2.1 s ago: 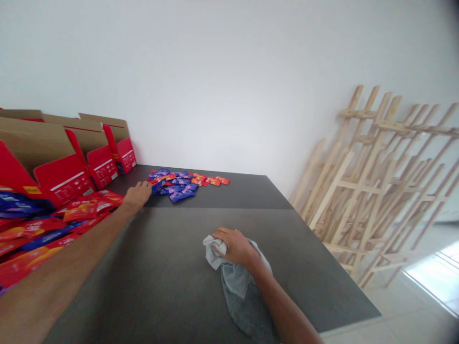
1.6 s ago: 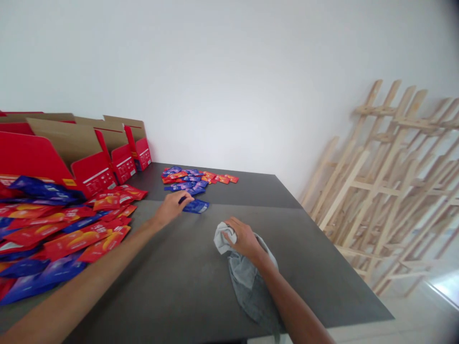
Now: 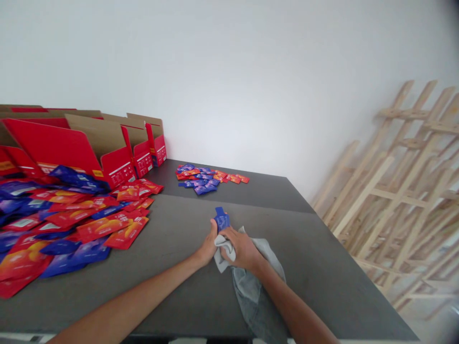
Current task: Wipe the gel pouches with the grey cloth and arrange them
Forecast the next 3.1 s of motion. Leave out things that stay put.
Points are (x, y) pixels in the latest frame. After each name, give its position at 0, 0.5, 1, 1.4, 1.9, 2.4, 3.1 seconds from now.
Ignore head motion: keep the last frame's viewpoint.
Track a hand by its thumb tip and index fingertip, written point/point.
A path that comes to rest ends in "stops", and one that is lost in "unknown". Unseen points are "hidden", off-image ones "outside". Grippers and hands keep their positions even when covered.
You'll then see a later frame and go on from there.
blue gel pouch: (222, 225) (225, 227) (227, 241) (225, 237) (220, 228) (227, 240) (225, 235)
left hand: (214, 219)/(229, 220) (220, 219)/(236, 232) (227, 223)/(241, 229) (224, 219)/(237, 226) (224, 218)/(222, 214) (230, 224)/(234, 216) (229, 226)/(233, 220)
right hand: (223, 248)/(218, 242) (225, 247)/(220, 241) (236, 232)/(231, 227) (235, 229)/(230, 226) (241, 227)/(237, 225) (238, 227)/(234, 223) (230, 242)/(223, 236)

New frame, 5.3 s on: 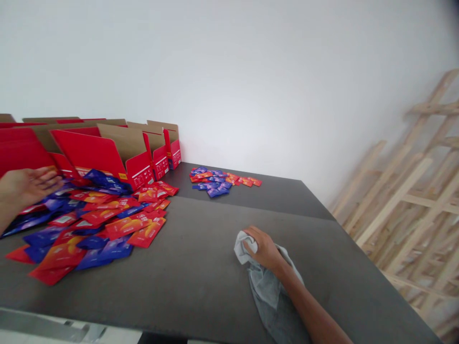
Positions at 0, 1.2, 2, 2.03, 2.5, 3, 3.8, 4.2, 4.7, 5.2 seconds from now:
blue gel pouch: (218, 193) (218, 191) (200, 186) (201, 186) (241, 229) (241, 235) (242, 239) (240, 236) (242, 232) (242, 231)
left hand: (51, 173)/(58, 170) (222, 194)/(214, 187) (190, 185)/(192, 185) (190, 185)/(192, 185) (229, 222)/(231, 225) (239, 231)/(246, 228) (239, 232)/(246, 225) (236, 231)/(244, 223) stops
right hand: (245, 242)/(240, 237) (243, 245)/(238, 239) (242, 245)/(238, 238) (242, 244)/(238, 237) (253, 230)/(249, 224) (246, 236)/(240, 232) (253, 230)/(249, 225) (247, 236)/(241, 230) (241, 247)/(234, 239) (242, 245)/(236, 239)

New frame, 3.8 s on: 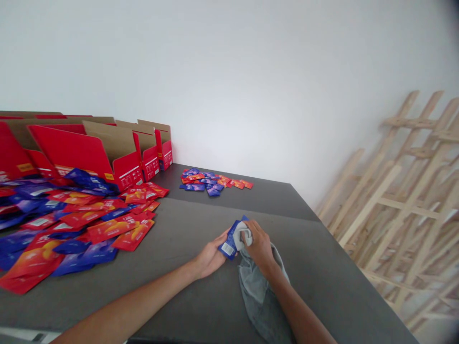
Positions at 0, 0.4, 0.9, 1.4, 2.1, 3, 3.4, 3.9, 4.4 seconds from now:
left hand: (229, 234)/(237, 227) (227, 233)/(234, 225) (227, 232)/(234, 224) (228, 232)/(234, 224) (227, 227)/(235, 229) (225, 226)/(234, 224) (231, 231)/(239, 232) stops
right hand: (243, 231)/(239, 227) (237, 238)/(232, 232) (231, 249)/(224, 242) (232, 247)/(227, 241) (236, 244)/(229, 238) (230, 252)/(221, 247) (239, 236)/(233, 231) (241, 234)/(236, 228) (238, 238)/(233, 234)

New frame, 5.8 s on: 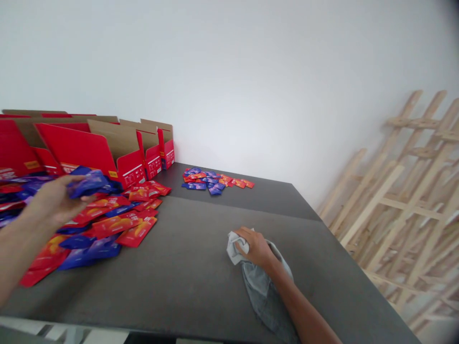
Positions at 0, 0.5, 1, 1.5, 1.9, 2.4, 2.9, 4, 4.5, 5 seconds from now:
blue gel pouch: (215, 192) (215, 192) (215, 192) (215, 192) (215, 192) (216, 190) (217, 192) (240, 232) (239, 224) (241, 237)
right hand: (236, 243)/(231, 238) (236, 245)/(230, 238) (236, 245)/(230, 240) (235, 247)/(228, 241) (235, 248)/(228, 241) (234, 248)/(228, 241) (234, 247)/(229, 239) (235, 238)/(230, 232) (234, 244)/(229, 239) (251, 226)/(248, 222)

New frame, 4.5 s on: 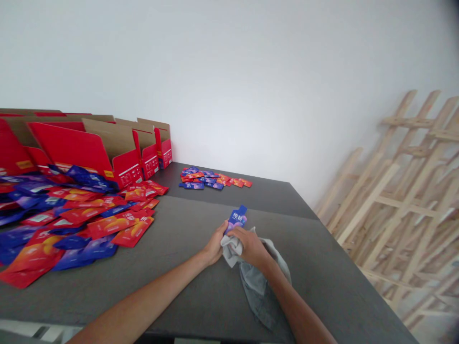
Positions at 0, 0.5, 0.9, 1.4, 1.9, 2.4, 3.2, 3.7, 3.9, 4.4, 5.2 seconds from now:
blue gel pouch: (236, 223) (238, 236) (237, 234) (239, 227) (239, 227) (240, 227) (238, 234) (239, 233) (239, 228) (236, 229) (236, 237)
left hand: (230, 220)/(235, 226) (236, 226)/(244, 229) (235, 225)/(240, 229) (232, 224)/(239, 229) (234, 224)/(240, 233) (234, 224)/(241, 233) (234, 225)/(242, 228) (234, 225)/(242, 228) (231, 222)/(241, 228) (236, 227)/(238, 223) (236, 225)/(246, 232)
right hand: (232, 243)/(226, 238) (248, 225)/(246, 221) (244, 228)/(241, 223) (236, 239)/(230, 233) (237, 242)/(230, 237) (237, 240)/(231, 234) (246, 226)/(243, 221) (247, 224)/(244, 219) (236, 237)/(232, 231) (249, 226)/(246, 222) (248, 224)/(245, 219)

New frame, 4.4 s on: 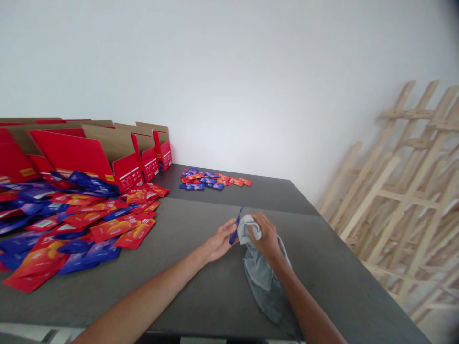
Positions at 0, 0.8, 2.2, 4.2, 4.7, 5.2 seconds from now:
left hand: (237, 226)/(239, 222) (237, 224)/(247, 230) (235, 224)/(243, 229) unknown
right hand: (250, 224)/(247, 221) (249, 223)/(246, 218) (240, 234)/(235, 230) stops

